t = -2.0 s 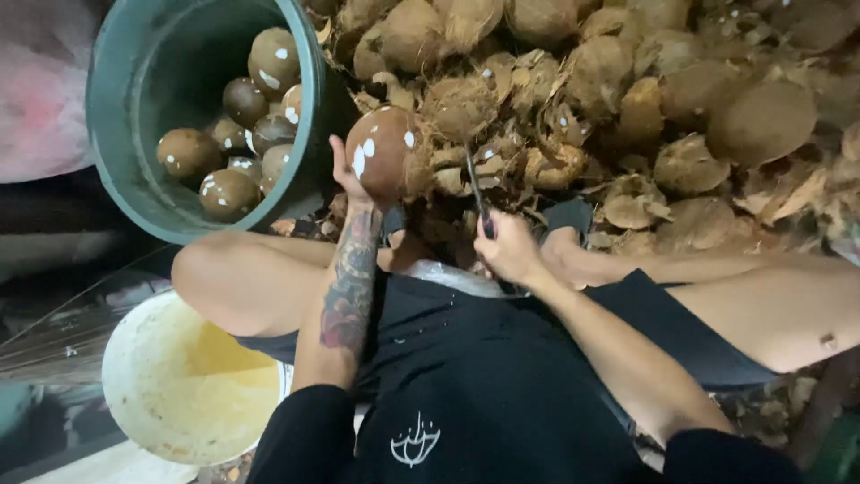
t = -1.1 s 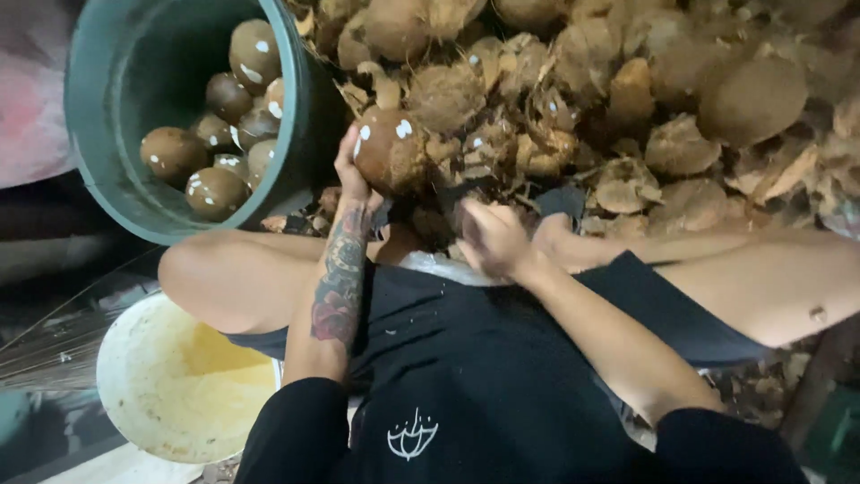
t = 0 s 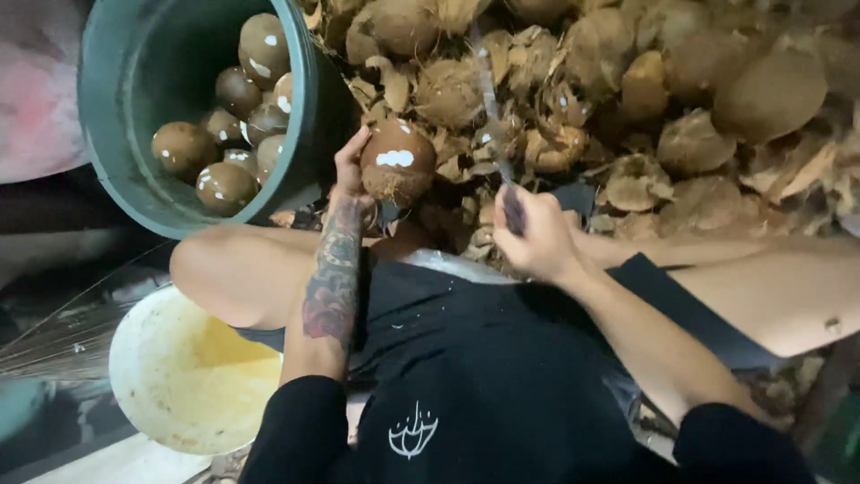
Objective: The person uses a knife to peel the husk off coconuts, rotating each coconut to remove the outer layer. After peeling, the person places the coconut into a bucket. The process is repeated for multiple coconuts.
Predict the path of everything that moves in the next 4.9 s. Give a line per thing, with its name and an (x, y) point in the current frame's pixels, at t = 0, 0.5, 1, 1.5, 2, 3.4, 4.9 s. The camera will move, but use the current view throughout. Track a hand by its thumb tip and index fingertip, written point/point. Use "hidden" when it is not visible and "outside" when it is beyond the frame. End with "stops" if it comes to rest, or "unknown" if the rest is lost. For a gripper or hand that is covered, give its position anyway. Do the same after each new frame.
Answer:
curved knife: (499, 141) (485, 184) (656, 366) (627, 221) (466, 168) (643, 342) (465, 176)
peeled coconut with white patches: (398, 159) (409, 165) (399, 158) (403, 158) (400, 149) (395, 154) (382, 146)
left hand: (366, 128)/(387, 127) (369, 122)/(412, 116) (363, 134)/(394, 129) (370, 135)/(396, 131) (359, 130)/(382, 121) (351, 133)/(387, 125) (334, 125)/(375, 110)
right hand: (493, 229)/(500, 227) (483, 238)/(486, 242) (472, 229)/(476, 231) (482, 257)/(501, 272) (462, 261)/(469, 260) (487, 253)/(494, 269) (479, 236)/(488, 235)

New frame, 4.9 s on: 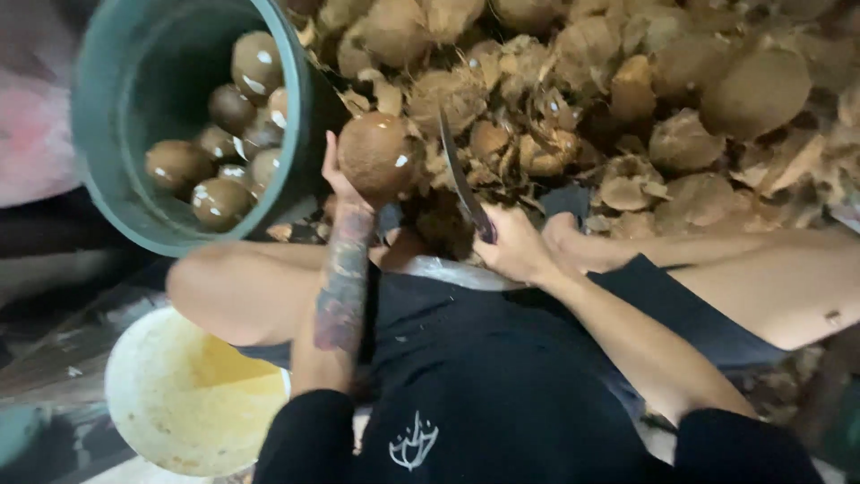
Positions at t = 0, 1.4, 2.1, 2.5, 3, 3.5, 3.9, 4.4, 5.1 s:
curved knife: (461, 181) (590, 324) (572, 143) (468, 193) (474, 215) (563, 246) (458, 221) (485, 212) (461, 194)
peeled coconut with white patches: (378, 155) (381, 160) (382, 159) (386, 173) (407, 169) (422, 175) (421, 177) (420, 167) (413, 168)
left hand: (329, 135)/(370, 119) (340, 139)/(369, 130) (331, 143)/(369, 130) (349, 144)/(373, 133) (378, 155)/(404, 127) (389, 146)/(421, 150) (396, 153)/(411, 150) (398, 147)/(411, 128) (387, 151)/(407, 146)
right hand: (477, 241)/(486, 239) (471, 250)/(479, 258) (503, 217)/(516, 222) (484, 246)/(487, 243) (480, 250)/(484, 248) (502, 250)/(509, 272) (479, 279)/(495, 268) (483, 246)/(493, 252) (480, 245)/(483, 245)

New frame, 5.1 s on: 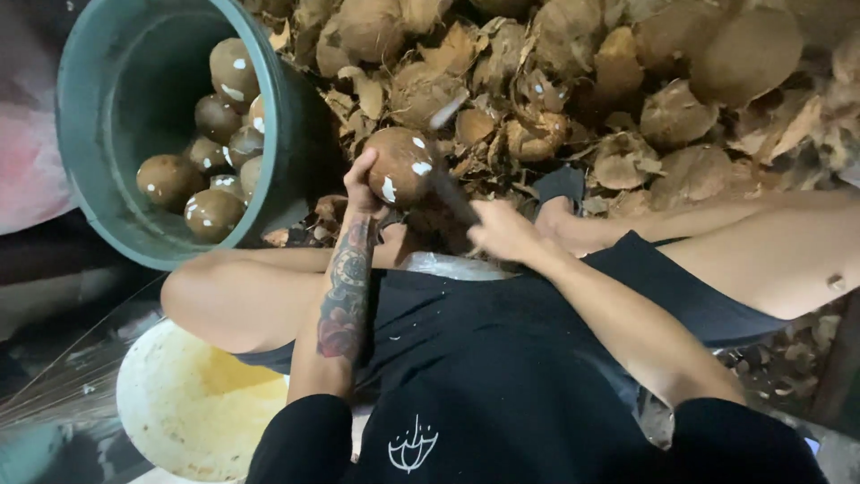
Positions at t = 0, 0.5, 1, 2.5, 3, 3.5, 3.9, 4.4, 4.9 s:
curved knife: (450, 188) (459, 186) (459, 179) (457, 175) (468, 173) (448, 183) (443, 179) (422, 210) (433, 183)
peeled coconut with white patches: (400, 165) (392, 158) (387, 158) (399, 156) (396, 153) (396, 148) (403, 158) (399, 158) (397, 151)
left hand: (372, 151)/(393, 144) (355, 143)/(382, 134) (341, 144)/(379, 131) (361, 135)/(391, 132) (356, 137)/(376, 129) (367, 132)/(376, 121) (389, 140)/(376, 129) (384, 147)/(377, 135) (364, 141)/(380, 131)
right hand: (474, 238)/(477, 237) (475, 231)/(481, 233) (477, 232)/(481, 226) (474, 215)/(473, 208) (481, 217)/(485, 214) (479, 237)/(481, 216) (460, 232)/(467, 221) (448, 258)/(454, 227) (465, 231)/(467, 222)

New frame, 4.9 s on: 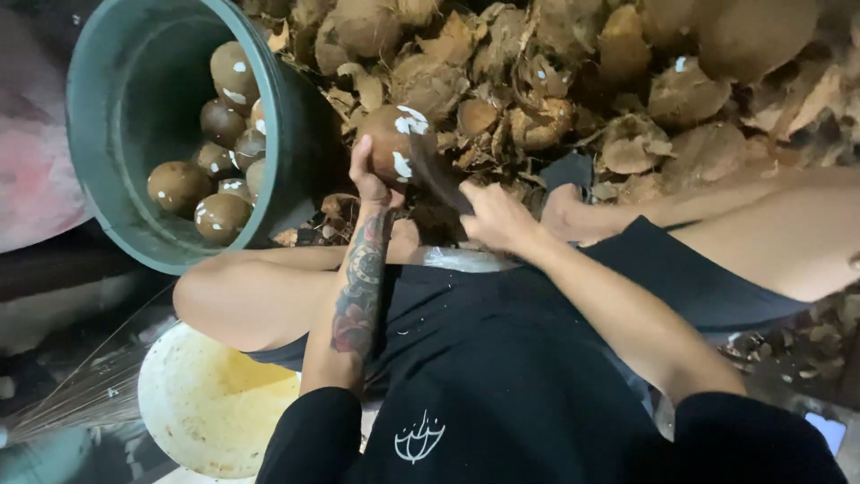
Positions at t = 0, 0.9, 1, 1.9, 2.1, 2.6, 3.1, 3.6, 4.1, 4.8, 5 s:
curved knife: (435, 175) (477, 169) (453, 167) (456, 34) (457, 33) (458, 32) (458, 32) (458, 32) (466, 39) (476, 49) (493, 56)
peeled coconut with white patches: (396, 144) (387, 145) (387, 139) (380, 149) (384, 143) (264, 90) (211, 143) (214, 134) (197, 133) (172, 131) (172, 131)
left hand: (363, 136)/(379, 125) (341, 132)/(372, 121) (342, 133)/(373, 119) (333, 139)/(364, 124) (342, 132)/(365, 124) (187, 108)/(230, 72) (176, 233)/(173, 224) (182, 229)/(187, 225) (202, 137)/(197, 120) (425, 185)/(430, 167) (416, 197)/(420, 178)
right hand: (470, 221)/(472, 212) (477, 206)/(482, 211) (474, 223)/(485, 211) (481, 80)/(481, 41) (485, 76)/(480, 40) (242, 115)/(222, 40) (234, 168)/(174, 139) (236, 139)/(199, 115) (343, 2)/(340, 2) (525, 106)/(534, 63) (515, 104)/(521, 95)

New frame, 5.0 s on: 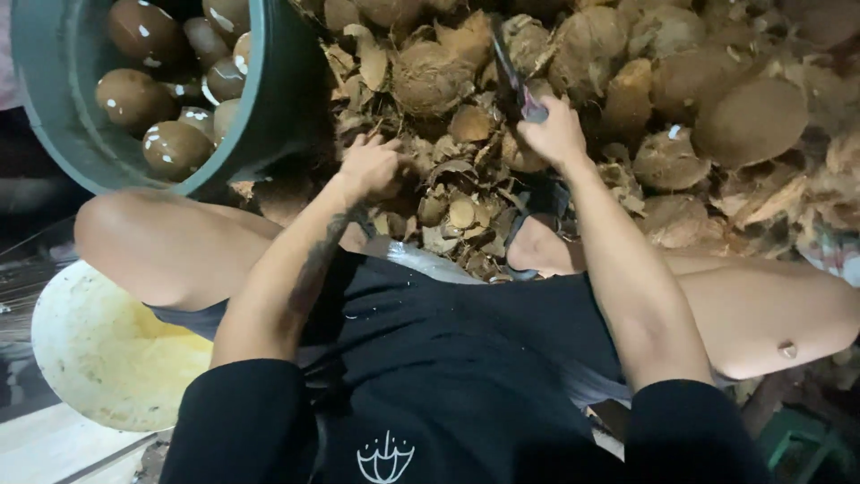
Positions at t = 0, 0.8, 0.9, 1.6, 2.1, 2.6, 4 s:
curved knife: (512, 74) (580, 56) (572, 52) (653, 207) (474, 152) (456, 152) (540, 68)
coconut with fibrous husk: (431, 79) (440, 87) (436, 84) (388, 147) (385, 141) (378, 135) (403, 155)
left hand: (397, 188)/(406, 170) (442, 130)/(438, 56) (441, 121)/(427, 55) (336, 105)/(381, 110) (340, 109)/(370, 112) (333, 104)/(370, 105) (383, 101)/(404, 98)
right hand: (520, 129)/(527, 121) (539, 136)/(550, 144) (539, 138)/(549, 141) (480, 231)/(493, 226) (441, 262)/(444, 272) (451, 239)/(452, 244) (474, 97)/(457, 84)

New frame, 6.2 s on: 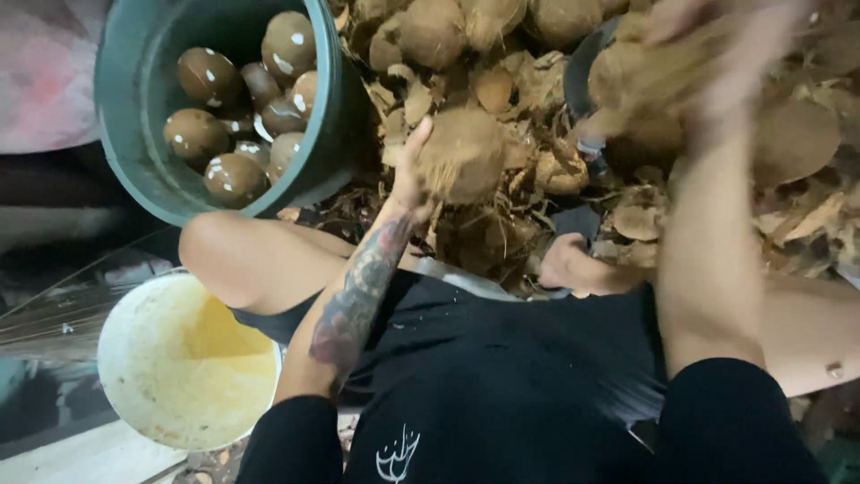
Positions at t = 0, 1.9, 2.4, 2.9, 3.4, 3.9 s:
curved knife: (578, 94) (578, 94) (575, 92) (642, 130) (494, 175) (478, 180)
coconut with fibrous husk: (461, 156) (382, 136) (411, 166) (415, 168) (416, 164) (425, 168)
left hand: (428, 111)/(455, 122) (414, 122)/(448, 120) (365, 142)/(408, 135) (383, 148)/(410, 144) (391, 149)/(411, 145) (402, 153)/(415, 146)

